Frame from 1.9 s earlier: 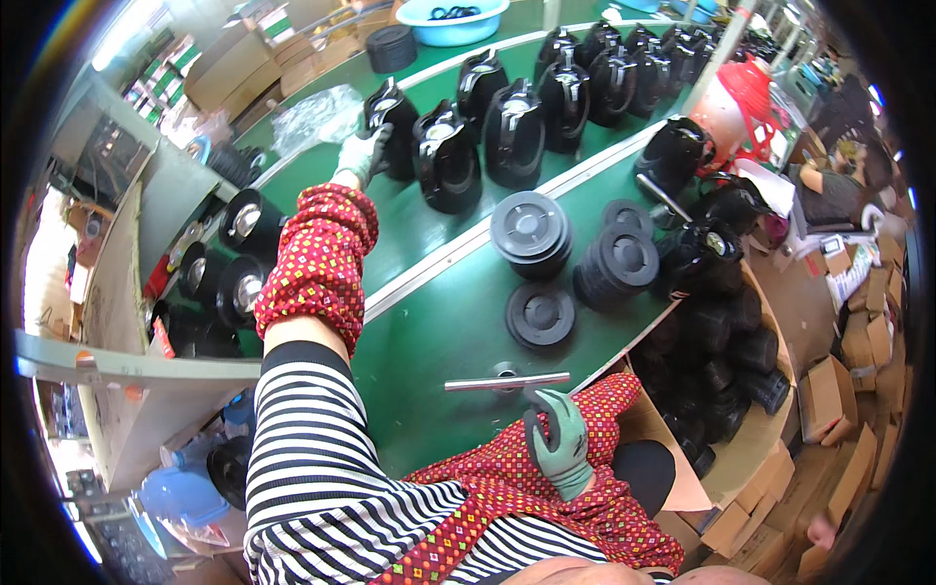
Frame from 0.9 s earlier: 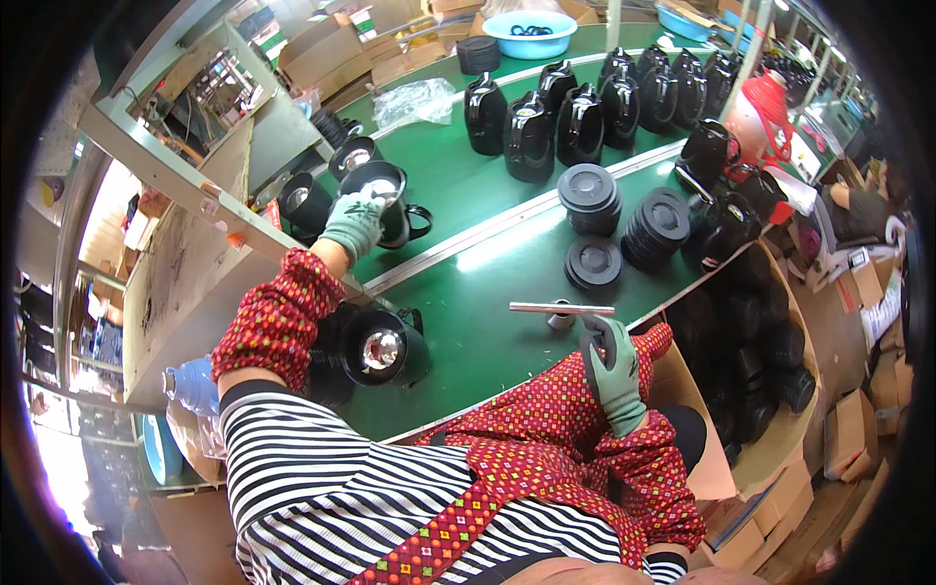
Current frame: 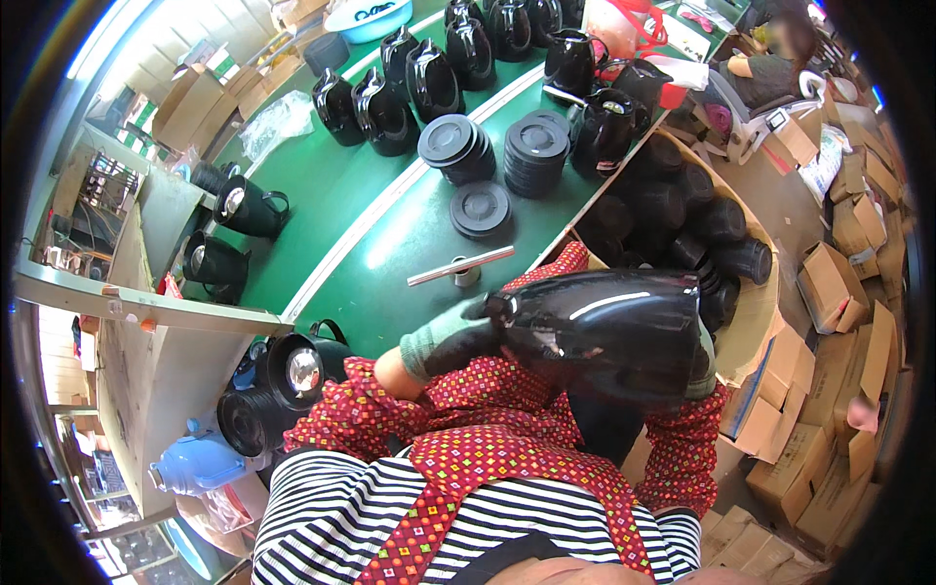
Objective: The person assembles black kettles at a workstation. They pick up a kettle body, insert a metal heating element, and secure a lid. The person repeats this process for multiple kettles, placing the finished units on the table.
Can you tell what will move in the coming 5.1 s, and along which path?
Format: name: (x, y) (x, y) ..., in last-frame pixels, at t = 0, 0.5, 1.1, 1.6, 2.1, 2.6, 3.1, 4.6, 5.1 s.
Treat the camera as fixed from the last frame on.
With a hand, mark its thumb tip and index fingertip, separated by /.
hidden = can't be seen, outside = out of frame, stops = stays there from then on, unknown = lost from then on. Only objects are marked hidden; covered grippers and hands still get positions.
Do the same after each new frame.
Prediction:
black kettle: (600, 333) (465, 306) (442, 298) (514, 340) (595, 341) (585, 380) (610, 358) (606, 405) (608, 365)
round black lid: (480, 208) (480, 208) (499, 209) (603, 336) (659, 326) (615, 395) (667, 355) (654, 399) (675, 375)
left hand: (509, 324)/(532, 304) (494, 349)/(513, 321) (474, 350)/(482, 317) (498, 349)/(497, 312) (502, 323)/(499, 280) (534, 342)/(558, 331) (527, 335)/(528, 287) (539, 355)/(567, 331) (536, 324)/(538, 273)
right hand: (680, 331)/(645, 293) (495, 237)/(478, 223) (486, 238)/(499, 170) (576, 394)/(596, 286) (662, 342)/(658, 271) (567, 464)/(600, 356) (666, 361)/(679, 288) (662, 348)/(621, 321) (686, 373)/(682, 309)

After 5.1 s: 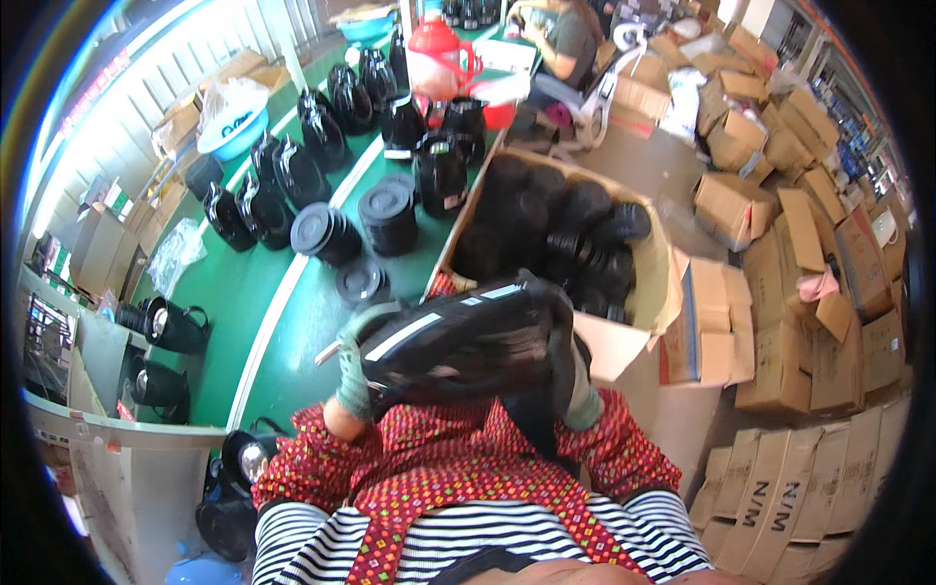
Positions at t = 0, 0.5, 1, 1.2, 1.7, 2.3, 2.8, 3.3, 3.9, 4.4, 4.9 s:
black kettle: (456, 348) (437, 396) (439, 361) (422, 357) (434, 359) (437, 358) (442, 355) (470, 349) (483, 394) (479, 363) (505, 371)
round black lid: (553, 339) (506, 396) (529, 354) (503, 354) hidden hidden hidden hidden (489, 348) (473, 335) (510, 358)
metal T-handle wrench: (333, 348) (333, 348) (333, 348) (333, 348) (333, 348) (333, 348) (333, 348) (333, 348) (358, 329) (440, 280) (496, 259)
left hand: (418, 353)/(405, 311) (414, 361)/(459, 353) (353, 318)/(398, 313) (385, 338)/(380, 311) (394, 402)/(417, 326) (425, 400)/(441, 331) (424, 400)/(436, 358) (455, 407)/(441, 294) (340, 364)/(339, 311) (402, 318)/(411, 280) (486, 300)/(517, 265)
right hand: (556, 331)/(533, 283) (510, 469)/(467, 383) (515, 334)/(504, 308) (501, 339)/(491, 305) (470, 397)/(439, 348) (470, 404)/(447, 352) (455, 399)/(442, 364) (529, 312)/(486, 310) (477, 354)/(486, 333) (485, 350)/(478, 333) (483, 306)/(474, 302)

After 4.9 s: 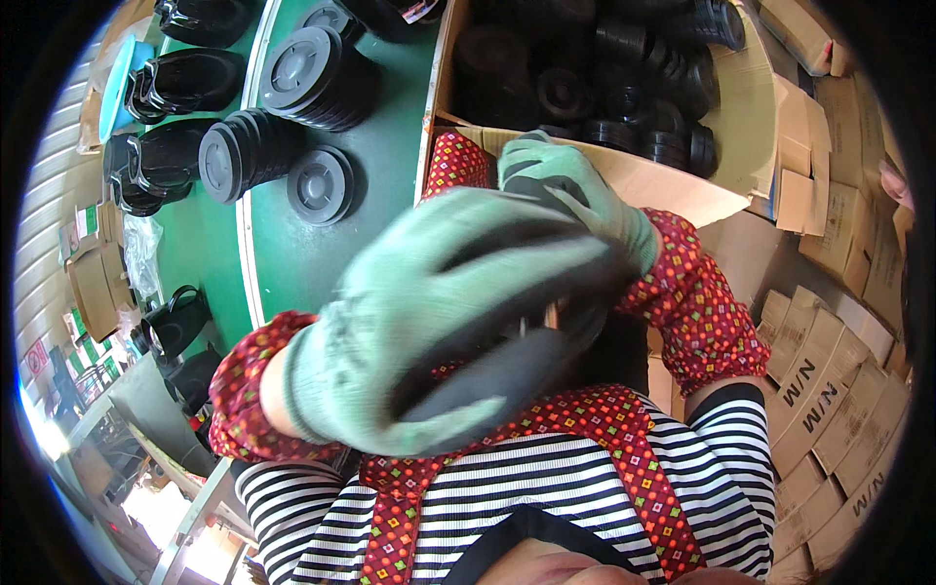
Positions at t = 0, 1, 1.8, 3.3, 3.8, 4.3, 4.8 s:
black kettle: (563, 333) (537, 333) (541, 328) (434, 203) (186, 254) (186, 192) (186, 192)
black kettle: (175, 322) (175, 322) (175, 322) (175, 322) (175, 322) (175, 322) (185, 302)
round black lid: (570, 307) (504, 302) (534, 316) hidden (227, 250) hidden hidden
metal T-handle wrench: (541, 312) (527, 268) (516, 267) (325, 273) stops
left hand: (520, 365)/(595, 235) (526, 511)/(581, 413) (485, 319)/(482, 171) (376, 412)/(320, 325) (189, 276)/(200, 268) (184, 257)/(152, 285) (193, 308)/(170, 298)
right hand: (516, 213)/(499, 196) (534, 296)/(506, 241) (524, 302)/(531, 226) (459, 132)/(393, 148) (378, 246)/(356, 215) (385, 238)/(371, 218) (373, 249)/(351, 211)

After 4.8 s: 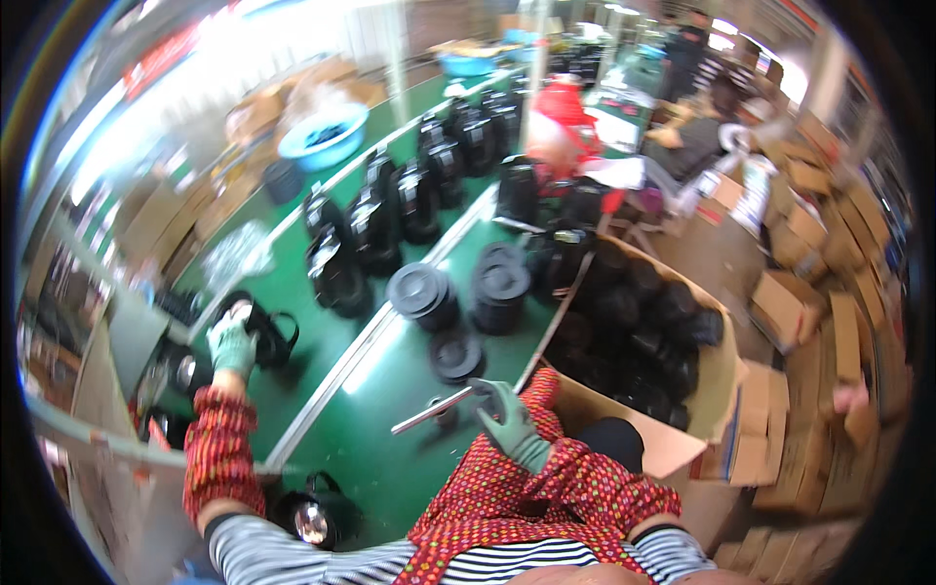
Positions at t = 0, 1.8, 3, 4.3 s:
black kettle: (253, 331) (461, 459) (563, 465) (583, 472)
round black lid: (456, 355) (451, 351) (631, 449) (646, 466)
left hand: (254, 341)/(246, 313) (490, 479)/(505, 447) (512, 457)/(474, 397) (520, 447)/(503, 387)
right hand: (472, 413)/(475, 381) (443, 380)/(442, 329) (637, 433)/(596, 415) (645, 433)/(609, 413)

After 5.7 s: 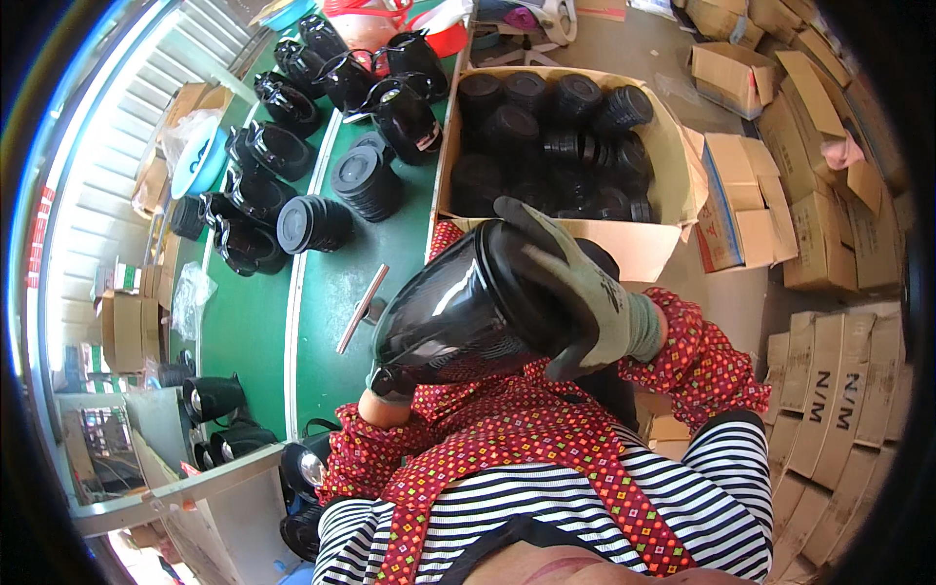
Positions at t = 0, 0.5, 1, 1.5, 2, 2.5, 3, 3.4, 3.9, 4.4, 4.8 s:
black kettle: (461, 314) (455, 287) (427, 327) (460, 305) (451, 275) (520, 329) (491, 315) (503, 317) (521, 348) (548, 349) (527, 337)
round black lid: (524, 285) (551, 264) hidden hidden hidden (504, 277) (484, 278) (496, 284) (516, 326) (552, 339) (525, 315)
metal T-handle wrench: (364, 309) (364, 309) (364, 309) (364, 309) (364, 309) (369, 302) (383, 293) (415, 260) (496, 228) (511, 289) (501, 295)
left hand: (458, 324)/(457, 284) (410, 298)/(411, 258) (417, 305)/(412, 236) (452, 362)/(467, 302) (436, 315)/(412, 276) (370, 354)/(347, 296) (377, 329)/(369, 292) (393, 310)/(392, 271) (465, 267)/(493, 205) (466, 327)/(496, 332) (562, 294)/(541, 205)
right hand: (539, 388)/(503, 240) (553, 255)/(530, 198) (462, 363)/(434, 273) (514, 348)/(466, 297) (547, 265)/(525, 245) (518, 297)/(506, 260) (535, 271)/(512, 263) (521, 239)/(501, 206) (486, 250)/(470, 227) (500, 283)/(477, 253) (506, 274)/(487, 248)

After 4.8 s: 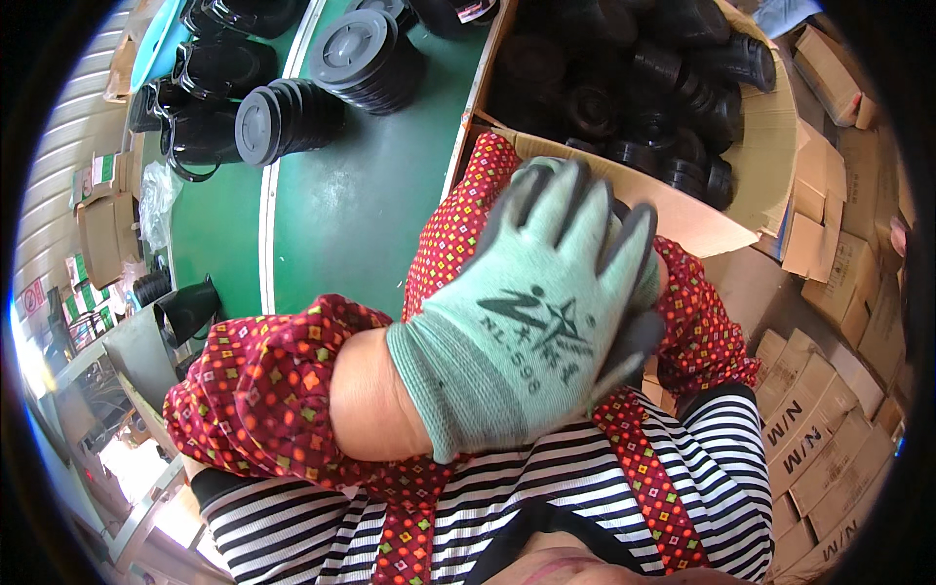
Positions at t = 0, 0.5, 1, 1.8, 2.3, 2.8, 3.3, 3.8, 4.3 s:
black kettle: (552, 348) (523, 339) (523, 339) (523, 339) (523, 339) (523, 339) (508, 358) (515, 315) (167, 207)
round black lid: (556, 311) (524, 269) (524, 269) (524, 269) (524, 269) (524, 269) (519, 276) (475, 106) (458, 147)
metal T-handle wrench: (535, 290) (517, 278) (537, 256) (367, 145) (342, 217) stops
left hand: (613, 336)/(634, 202) (481, 257)/(524, 189) (498, 269)/(510, 207) (345, 179)/(341, 162) (327, 195)/(285, 157) (379, 170)/(414, 117) (437, 195)/(511, 165) (497, 356)/(508, 290) (267, 258)/(210, 235)
right hand: (545, 235)/(528, 192) (561, 292)/(542, 215) (559, 248)/(558, 218) (570, 226)/(554, 181) (692, 207)/(658, 157) (632, 217)/(605, 168) (533, 333)/(508, 247) (503, 43)/(457, 82) (453, 120)/(463, 109)

